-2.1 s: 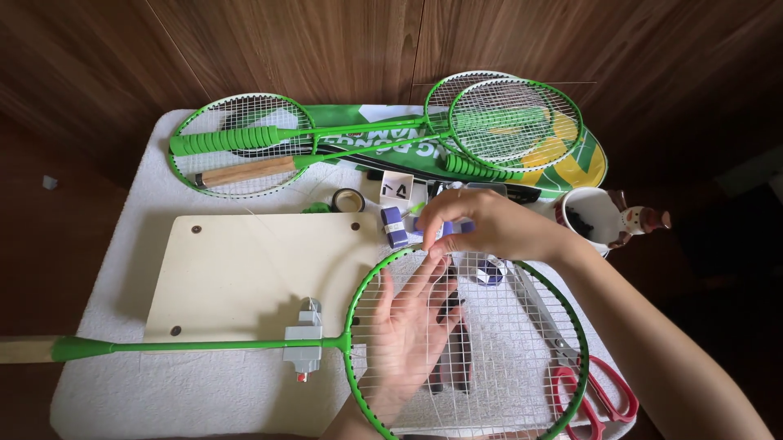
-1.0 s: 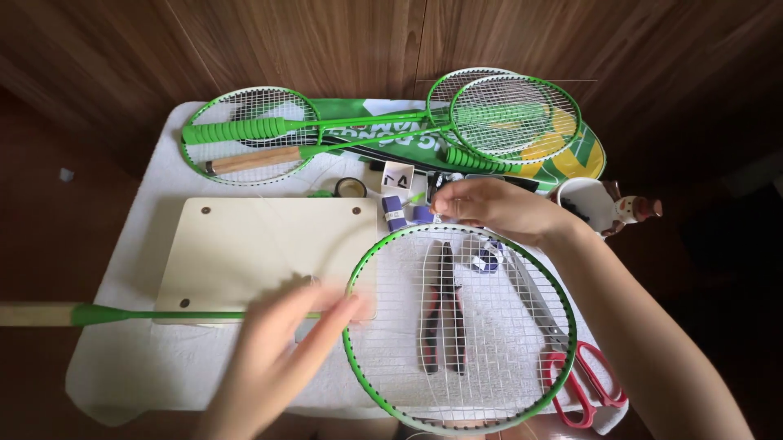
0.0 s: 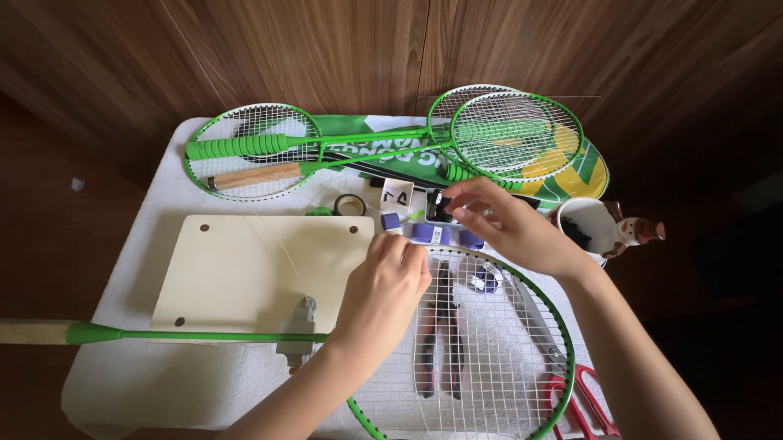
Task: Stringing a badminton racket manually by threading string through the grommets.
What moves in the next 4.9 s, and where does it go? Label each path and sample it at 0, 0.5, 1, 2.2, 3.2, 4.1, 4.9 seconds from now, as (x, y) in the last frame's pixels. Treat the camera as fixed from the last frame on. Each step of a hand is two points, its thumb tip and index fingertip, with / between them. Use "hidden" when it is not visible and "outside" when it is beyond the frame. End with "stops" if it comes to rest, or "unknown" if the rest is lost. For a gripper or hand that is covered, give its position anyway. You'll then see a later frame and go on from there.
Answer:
thin white racket string: (429, 248) (435, 249) (441, 242) (429, 229) (522, 105) (438, 210) (432, 217)
left hand: (422, 266)/(413, 260) (414, 268)/(414, 255) (434, 258)/(437, 244) (423, 241)/(413, 228) (376, 278)/(391, 251) (377, 272)/(387, 249) (379, 273)/(383, 255)
right hand: (458, 218)/(446, 199) (461, 216)/(447, 193) (457, 223)/(439, 198) (430, 229)/(427, 237) (562, 115)/(555, 95) (452, 226)/(405, 213) (448, 243)/(422, 229)

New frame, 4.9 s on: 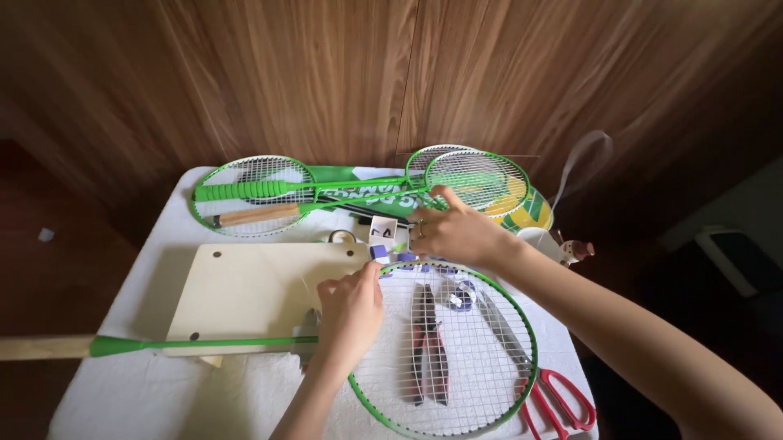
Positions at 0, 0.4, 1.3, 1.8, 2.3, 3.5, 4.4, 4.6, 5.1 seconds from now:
thin white racket string: (418, 237) (537, 178) (411, 227) (422, 241) (412, 215) (433, 224) (415, 201) stops
left hand: (376, 283)/(379, 270) (376, 277)/(378, 269) (377, 281)/(378, 270) (389, 270)/(384, 255) (403, 263)/(401, 264) (428, 218)/(437, 233) (414, 200)/(429, 214) stops
right hand: (432, 257)/(410, 247) (532, 181)/(539, 127) (435, 241)/(403, 221) (429, 237)/(435, 255) (421, 200)/(414, 213) (481, 236)/(479, 231) (452, 329)/(431, 319) (448, 339)/(429, 325) (450, 345)/(436, 325)

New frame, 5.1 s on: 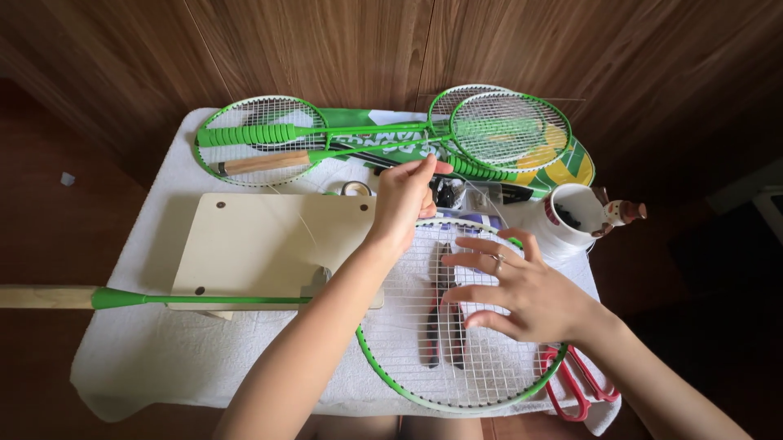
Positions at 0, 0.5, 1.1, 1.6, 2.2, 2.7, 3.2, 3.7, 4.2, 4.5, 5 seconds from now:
thin white racket string: (432, 158) (431, 158) (429, 158) (431, 160) (432, 159) (426, 158) (422, 151) stops
left hand: (431, 156)/(449, 173) (429, 157)/(449, 174) (429, 157)/(448, 174) (430, 158)/(449, 175) (431, 158)/(450, 174) (426, 157)/(443, 174) (421, 153)/(431, 174) stops
right hand: (467, 327)/(452, 303) (470, 363)/(454, 341) (484, 420)/(455, 386) (488, 438)/(460, 397) (472, 329)/(451, 291) (532, 255)/(523, 230) (531, 256)/(516, 260) (522, 287)/(483, 274) (501, 286)/(470, 279) (502, 291)/(469, 287) (498, 317)/(471, 329)

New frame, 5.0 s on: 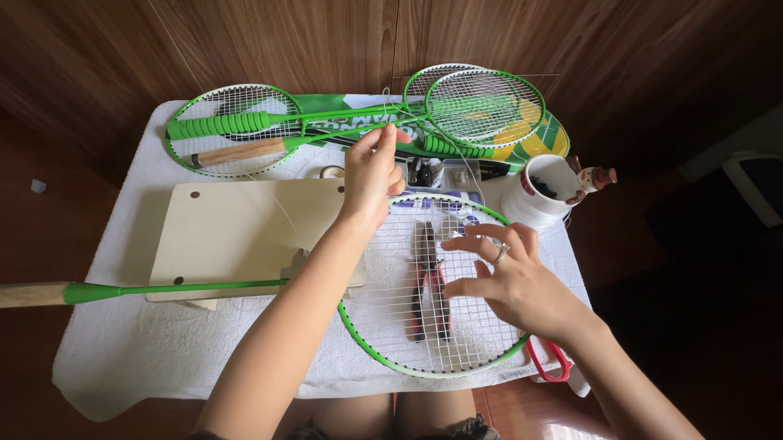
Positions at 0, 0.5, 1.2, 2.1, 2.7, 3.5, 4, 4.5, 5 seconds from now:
green badminton racket with bare wooden handle, partly strung: (388, 282) (388, 284) (389, 284) (387, 284) (386, 305) stops
thin white racket string: (390, 123) (389, 124) (391, 125) (397, 124) (478, 110) (501, 112) (382, 86) (519, 170) (468, 139)
left hand: (389, 125)/(405, 145) (387, 127)/(404, 146) (391, 128)/(406, 145) (399, 127)/(412, 147) (405, 157)/(411, 163) (485, 128)/(480, 139) (271, 116)/(280, 105) (535, 274)/(545, 228) (458, 192)/(464, 111)
right hand: (475, 280)/(449, 292) (483, 314)/(455, 322) (474, 311)/(441, 321) (519, 236)/(512, 236) (628, 21)/(580, 36) (459, 176)/(449, 157) (632, 179)/(610, 190) (495, 198)/(496, 177) (469, 242)/(482, 133)

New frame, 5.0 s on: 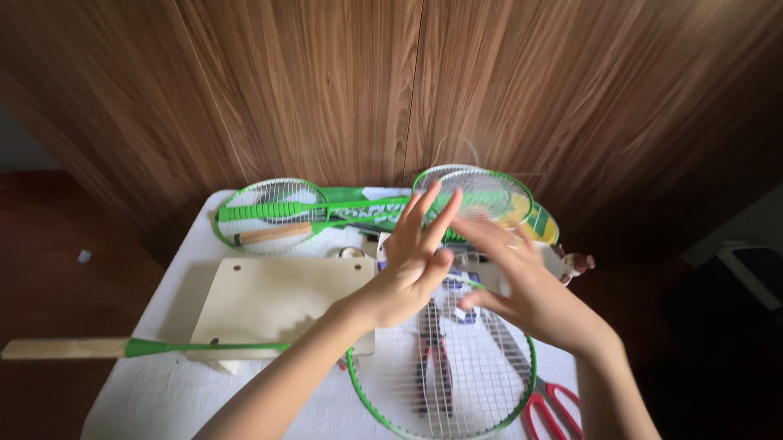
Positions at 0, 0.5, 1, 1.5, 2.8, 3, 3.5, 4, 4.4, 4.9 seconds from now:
green badminton racket with bare wooden handle, partly strung: (398, 350) (398, 350) (390, 328) (392, 330) stops
thin white racket string: (458, 214) (440, 247) (415, 254) (412, 256) stops
left hand: (450, 253)/(453, 194) (413, 262)/(416, 252) (412, 258)/(415, 273) (395, 270)/(392, 269) (394, 273)/(394, 270) (394, 272)/(393, 269) (393, 273)/(394, 270) (394, 274)/(393, 272) (395, 274)/(394, 273) (411, 266)/(407, 263)
right hand: (464, 297)/(469, 209) (480, 249)/(461, 241) (431, 254)/(422, 242) (426, 251)/(413, 252) (430, 251)/(411, 254) (430, 252)/(411, 256) (428, 258)/(411, 259) (418, 263)/(411, 258) (418, 263)/(410, 257) (416, 256)/(408, 249)

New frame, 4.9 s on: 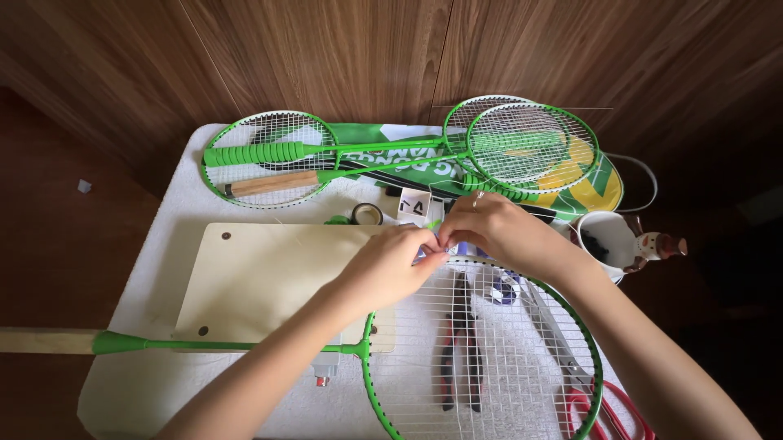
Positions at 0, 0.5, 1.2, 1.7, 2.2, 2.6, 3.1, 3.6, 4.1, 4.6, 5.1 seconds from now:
left hand: (444, 259)/(438, 251) (441, 270)/(438, 260) (449, 264)/(439, 260) (448, 265)/(438, 259) (443, 262)/(443, 260) (445, 266)/(441, 260) (444, 265)/(444, 265) (441, 246)/(446, 259) (445, 245)/(449, 252) (447, 249)/(448, 264) (448, 263)/(451, 272)

